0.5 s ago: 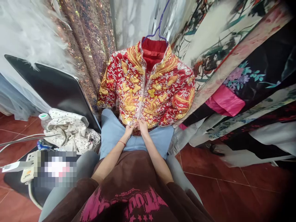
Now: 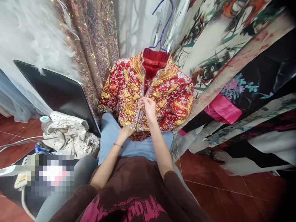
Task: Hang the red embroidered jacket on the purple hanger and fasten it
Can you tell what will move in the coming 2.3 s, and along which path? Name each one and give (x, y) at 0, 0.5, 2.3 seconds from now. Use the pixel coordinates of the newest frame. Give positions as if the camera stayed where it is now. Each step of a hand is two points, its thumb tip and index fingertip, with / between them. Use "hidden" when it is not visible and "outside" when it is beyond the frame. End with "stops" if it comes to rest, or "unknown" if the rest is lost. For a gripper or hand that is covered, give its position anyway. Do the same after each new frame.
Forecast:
left hand: (139, 125)/(133, 127) (143, 103)/(142, 104) unknown
right hand: (143, 95)/(141, 99) (145, 87)/(142, 93) (176, 72)/(178, 74)

